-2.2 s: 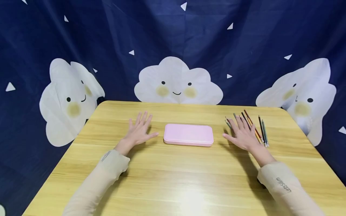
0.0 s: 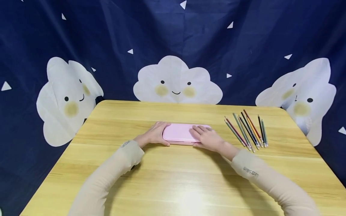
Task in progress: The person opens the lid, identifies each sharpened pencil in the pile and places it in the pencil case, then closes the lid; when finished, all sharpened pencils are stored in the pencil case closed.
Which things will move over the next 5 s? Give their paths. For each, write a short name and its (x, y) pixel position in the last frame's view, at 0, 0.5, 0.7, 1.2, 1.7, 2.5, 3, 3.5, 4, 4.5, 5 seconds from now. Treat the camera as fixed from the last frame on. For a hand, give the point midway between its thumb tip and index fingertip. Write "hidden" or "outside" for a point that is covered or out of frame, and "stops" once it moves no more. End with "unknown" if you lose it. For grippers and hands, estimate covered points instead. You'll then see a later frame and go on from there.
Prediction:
gray-green pencil: (235, 134) (235, 134) (235, 134) (235, 134) (235, 134) (235, 134) (235, 134) (232, 134) (228, 135) (216, 129) (201, 131)
right hand: (191, 137) (211, 123) (211, 114) (206, 119) (207, 131) (210, 134) (228, 132) (232, 134) (231, 135) (222, 129) (205, 130)

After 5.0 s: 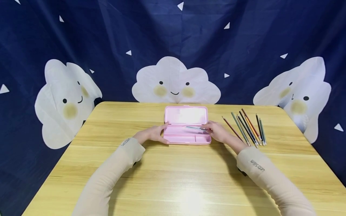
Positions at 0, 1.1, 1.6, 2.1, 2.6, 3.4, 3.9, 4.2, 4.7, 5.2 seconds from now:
gray-green pencil: (201, 128) (186, 135) hidden hidden hidden hidden hidden hidden hidden hidden
red pencil: (235, 132) (235, 132) (235, 132) (235, 132) (233, 130) (233, 130) (225, 126) (217, 125) (204, 127) (193, 130)
right hand: (204, 130) (193, 134) (203, 130) (222, 128) (232, 131) (233, 132) (225, 127) (219, 127) (208, 128) (197, 131)

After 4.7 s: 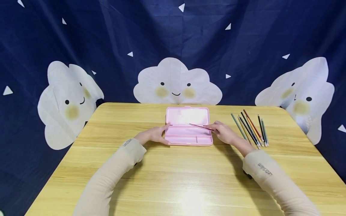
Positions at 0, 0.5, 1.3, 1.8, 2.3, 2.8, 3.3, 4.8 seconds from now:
red pencil: (205, 128) (194, 131) (188, 134) stops
pale yellow pencil: (247, 133) (247, 133) (247, 133) (247, 133) (247, 133) (247, 133) (247, 133) (240, 130)
right hand: (209, 129) (198, 132) (192, 134) (197, 131) (211, 130) (230, 130) (241, 129) (244, 132)

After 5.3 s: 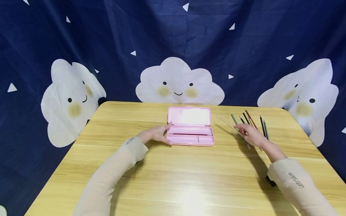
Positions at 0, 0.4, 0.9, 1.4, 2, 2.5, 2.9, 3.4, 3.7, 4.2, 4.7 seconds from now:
pale yellow pencil: (231, 127) (219, 127) (205, 129) (195, 131) (190, 133) stops
dark blue pencil: (242, 121) (242, 121) (242, 121) (242, 121) (242, 121) (242, 121) (242, 121) (242, 121) (242, 121) (247, 130) (248, 129)
right hand: (238, 131) (228, 131) (213, 131) (201, 131) (193, 133) (198, 130) (209, 129) (226, 130) (237, 131) (248, 133) (250, 133)

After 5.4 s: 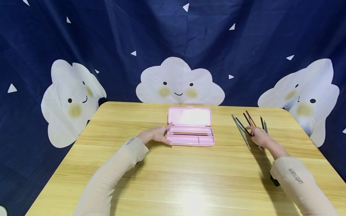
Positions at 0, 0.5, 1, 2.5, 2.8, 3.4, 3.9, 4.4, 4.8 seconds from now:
dark blue pencil: (247, 131) (234, 127) (216, 126) (188, 130) stops
right hand: (249, 133) (239, 130) (222, 128) (193, 131) (193, 132) (207, 127) (223, 129) (243, 129) (252, 129)

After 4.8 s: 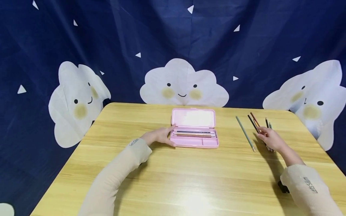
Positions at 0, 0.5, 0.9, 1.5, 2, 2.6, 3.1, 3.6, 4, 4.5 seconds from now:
yellow pencil: (257, 124) (260, 132) (259, 130) (256, 131) (232, 128) (210, 131) (195, 132) stops
right hand: (257, 131) (262, 134) (262, 138) (256, 134) (234, 131) (213, 132) (199, 132) (194, 133) (196, 131) (204, 128)

